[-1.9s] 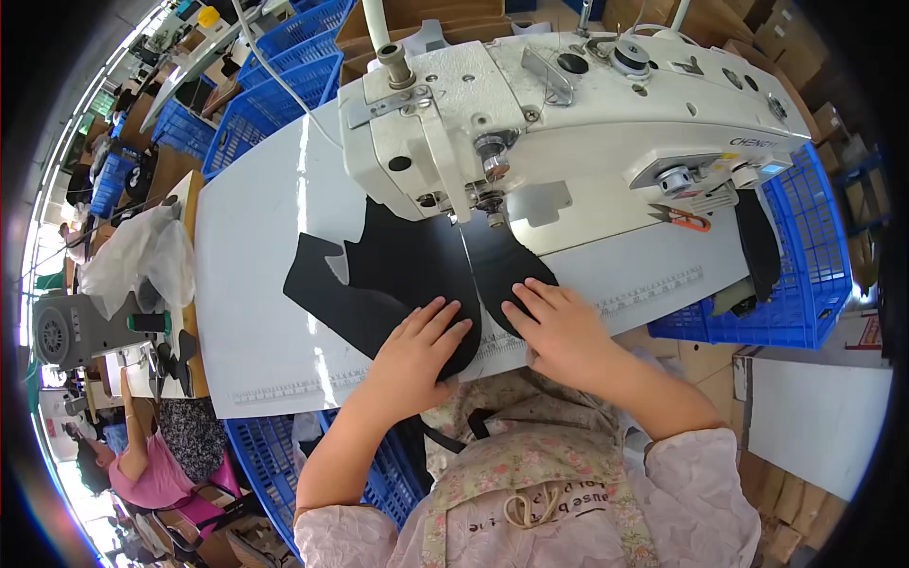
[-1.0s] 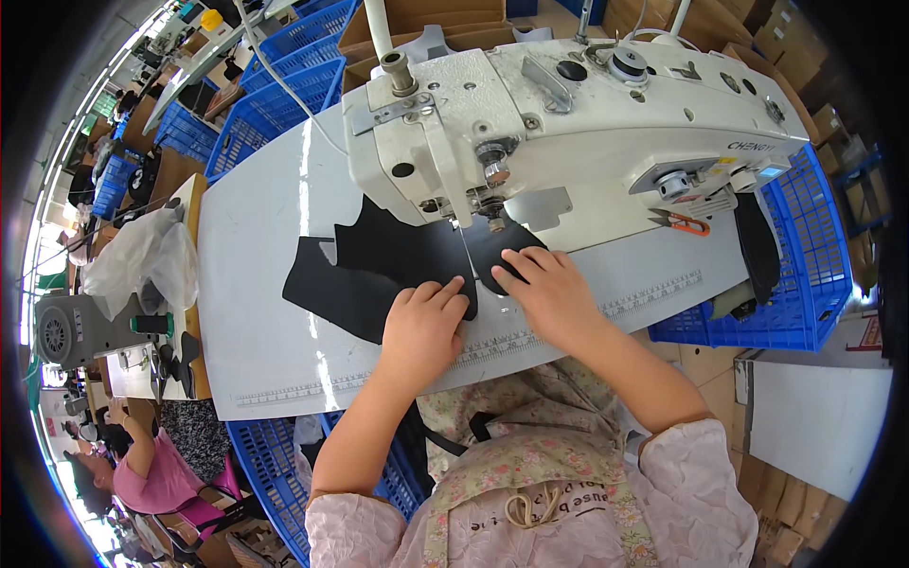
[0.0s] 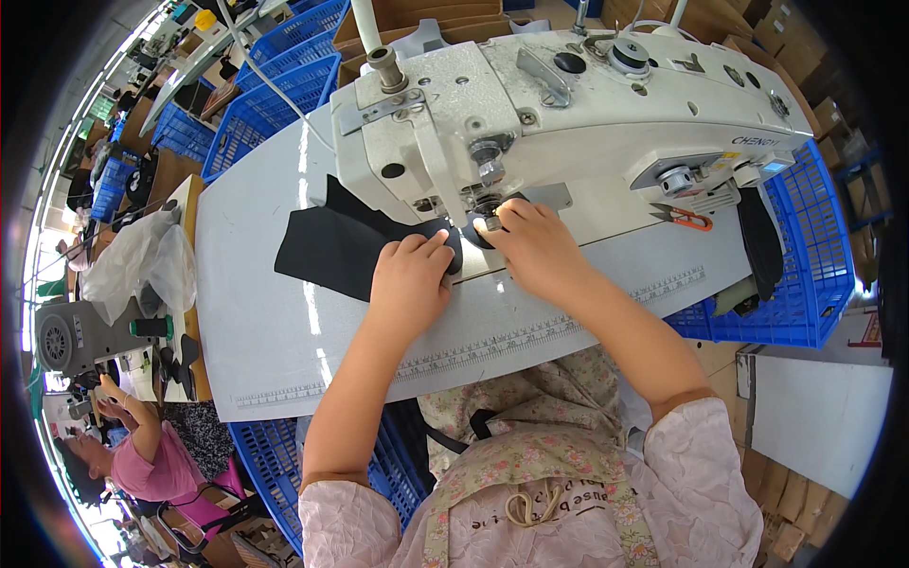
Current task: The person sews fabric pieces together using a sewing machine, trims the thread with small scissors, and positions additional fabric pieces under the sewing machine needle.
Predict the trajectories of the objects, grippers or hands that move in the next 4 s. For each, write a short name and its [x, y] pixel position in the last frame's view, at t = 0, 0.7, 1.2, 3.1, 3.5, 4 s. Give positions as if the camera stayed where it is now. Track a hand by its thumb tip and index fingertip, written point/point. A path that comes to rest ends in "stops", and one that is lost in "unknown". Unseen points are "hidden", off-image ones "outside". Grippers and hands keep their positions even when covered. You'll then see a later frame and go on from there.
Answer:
large black fabric piece: [362, 251] [362, 246] [361, 244] [348, 231] stops
left hand: [437, 278]/[446, 256] [404, 308]/[424, 280] [430, 294]/[445, 288] [440, 259]/[442, 248] [441, 256]/[440, 255] [426, 257]/[433, 239]
right hand: [506, 249]/[484, 231] [531, 249]/[508, 244] [519, 254]/[503, 246] [491, 249]/[475, 236] [480, 253]/[480, 248] [505, 233]/[497, 229]

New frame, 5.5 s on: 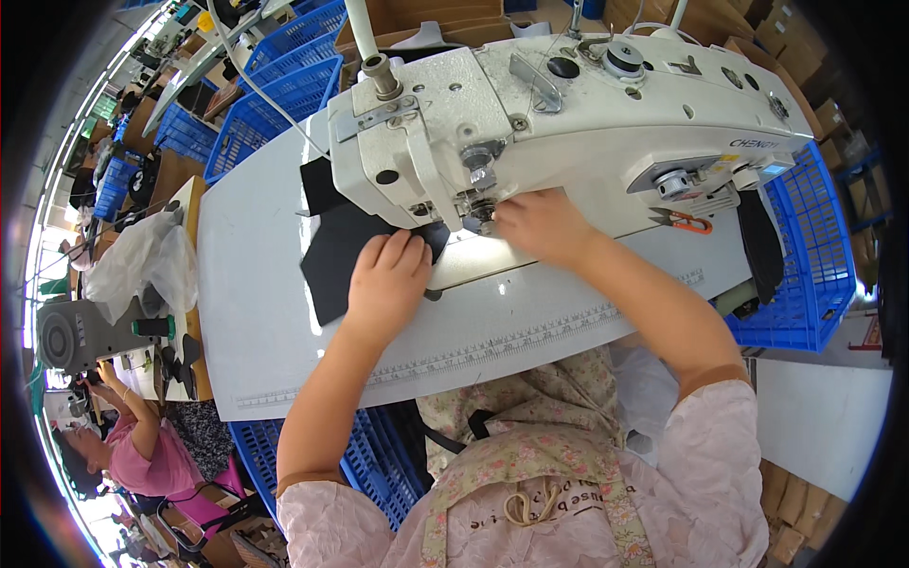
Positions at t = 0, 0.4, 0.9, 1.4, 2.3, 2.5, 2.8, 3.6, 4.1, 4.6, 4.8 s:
large black fabric piece: [345, 241] [358, 250] [360, 255] [364, 254] [361, 249] [372, 253] [373, 249] [373, 254] [368, 254] [364, 257] [374, 261]
curved black fabric piece: hidden hidden [479, 228] [474, 228] [512, 206] [520, 201] [524, 196] [522, 196] [516, 195] [516, 202] [516, 205]
left hand: [418, 269]/[427, 248] [432, 273]/[434, 260] [439, 276]/[445, 258] [445, 270]/[446, 251] [422, 277]/[430, 251] [436, 278]/[439, 260] [439, 275]/[443, 257] [450, 266]/[447, 249] [448, 261]/[447, 243] [429, 286]/[429, 258] [438, 291]/[434, 277]
right hand: [512, 230]/[507, 223] [504, 245]/[499, 239] [502, 249]/[492, 242] [492, 245]/[491, 243] [518, 230]/[508, 221] [503, 256]/[503, 252] [503, 255]/[507, 252] [494, 246]/[479, 235] [487, 241]/[484, 235] [513, 230]/[506, 223] [496, 263]/[497, 258]

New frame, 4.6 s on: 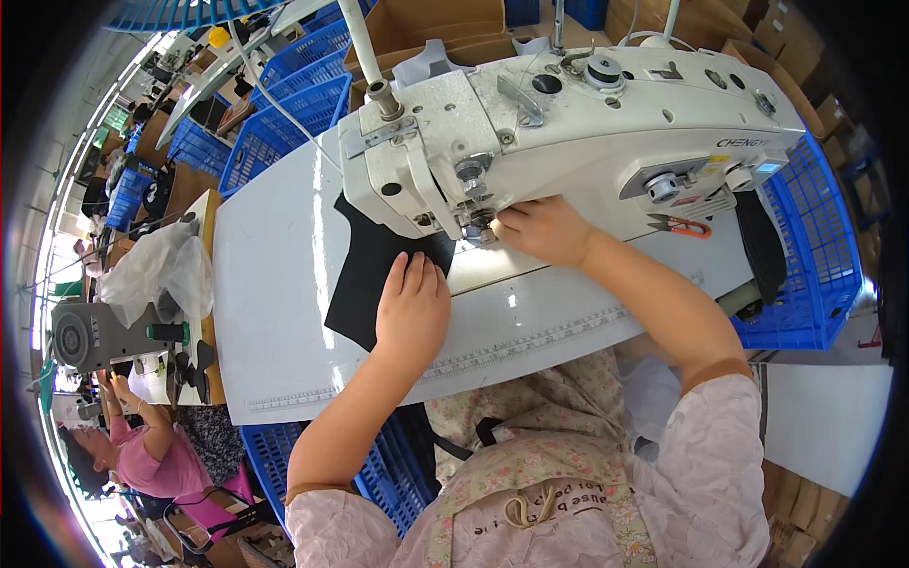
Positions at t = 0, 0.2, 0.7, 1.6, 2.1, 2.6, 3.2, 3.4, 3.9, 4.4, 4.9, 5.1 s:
large black fabric piece: [374, 267] [383, 271] [387, 266] [393, 264] [389, 264] [390, 264] [403, 269] [405, 267] stops
curved black fabric piece: [517, 213] [518, 216] [526, 212] [526, 211] [531, 205] [536, 214] [535, 220] [536, 219] [534, 220] stops
left hand: [435, 294]/[435, 268] [444, 299]/[440, 286] [450, 294]/[448, 281] [459, 277]/[456, 259] [452, 281]/[447, 255] [446, 296]/[442, 269] [460, 300]/[454, 273] [461, 296]/[457, 269] [464, 288]/[457, 265] stops
right hand: [515, 240]/[509, 233] [500, 272]/[500, 267] [505, 267]/[505, 264] [486, 263]/[487, 257] [501, 253]/[497, 241] [493, 273]/[494, 268] [494, 275]/[495, 262] [494, 274]/[489, 256] [499, 273]/[500, 256] [501, 279]/[498, 272] [497, 280]/[495, 273] [495, 276]/[493, 269]

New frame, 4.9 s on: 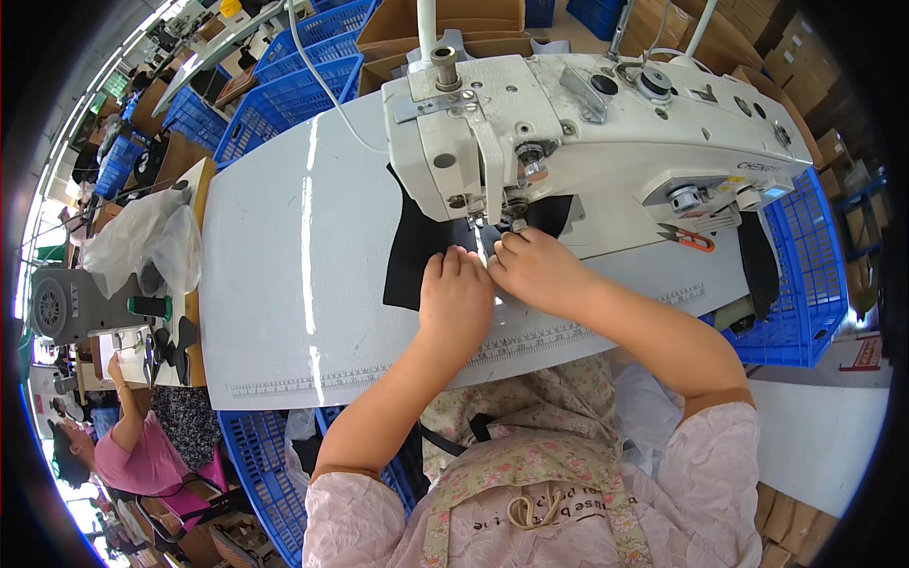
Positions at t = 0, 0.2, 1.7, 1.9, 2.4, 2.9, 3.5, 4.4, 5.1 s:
curved black fabric piece: [547, 216] [543, 214] [525, 213] [525, 212] [511, 222] [497, 229] stops
small orange thread scissors: [687, 237] [687, 237] [687, 237] [687, 237] [687, 237] [687, 237] [687, 237] [671, 257] [542, 254]
left hand: [475, 281]/[469, 256] [474, 281]/[470, 253] [468, 271]/[468, 268] [467, 271]/[468, 268] [466, 263]/[470, 254] [462, 268]/[480, 246] [472, 263]/[475, 244] [500, 239]/[485, 245] [483, 242]/[473, 248]
right hand: [507, 275]/[506, 267] [505, 271]/[504, 263] [503, 264]/[503, 257] [501, 260]/[501, 252] [501, 272]/[498, 256] [508, 271]/[506, 262] [587, 278]/[579, 256] [671, 263]/[672, 254] [543, 266]/[541, 242]

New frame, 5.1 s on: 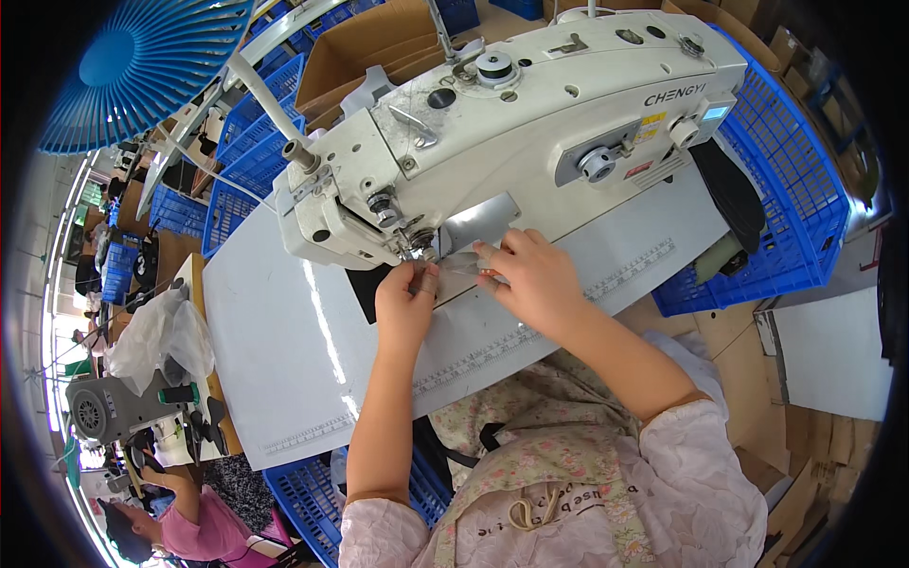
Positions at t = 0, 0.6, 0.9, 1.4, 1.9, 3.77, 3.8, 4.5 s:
large black fabric piece: [368, 288] [367, 287] [389, 289] [372, 283] [377, 275] [366, 270] stops
small orange thread scissors: [476, 267] [466, 257] [531, 245] [607, 233] stops
left hand: [434, 267]/[428, 275] [439, 265]/[433, 276] [447, 341]/[443, 336] [416, 311]/[420, 285] [412, 301]/[423, 286] [418, 288]/[436, 264] [418, 288]/[436, 264] [423, 290]/[426, 276]
right hand: [489, 275]/[480, 253] [479, 266]/[468, 249] [536, 256]/[528, 230] [472, 271]/[453, 261] [473, 269]/[471, 267] [482, 258]/[468, 249] [481, 254]/[468, 246] [478, 256]/[461, 253]

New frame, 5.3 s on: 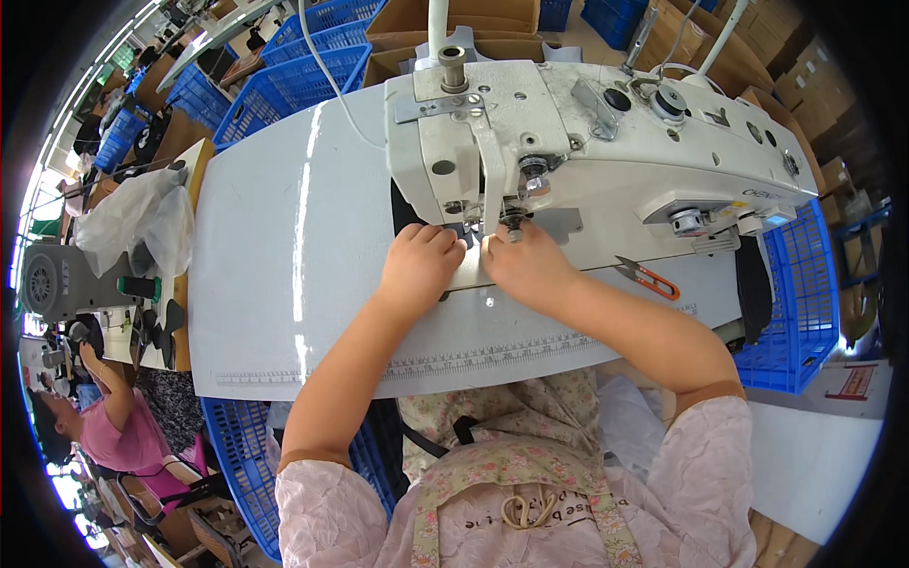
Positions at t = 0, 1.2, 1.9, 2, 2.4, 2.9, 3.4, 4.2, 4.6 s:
large black fabric piece: [406, 214] [405, 201] [389, 208] [387, 217] [392, 220] [404, 228] [405, 225] [425, 230] [421, 223]
left hand: [451, 259]/[460, 248] [448, 238]/[448, 237] [440, 245]/[444, 235] [441, 249]/[444, 240] [446, 254]/[446, 246] [449, 267]/[451, 260] stops
right hand: [504, 263]/[506, 261] [485, 266]/[484, 259] [502, 252]/[496, 246] [505, 253]/[501, 249] [508, 249]/[505, 248] [499, 261]/[500, 259] [499, 261]/[498, 255] [513, 260]/[506, 255] [499, 257]/[492, 251]

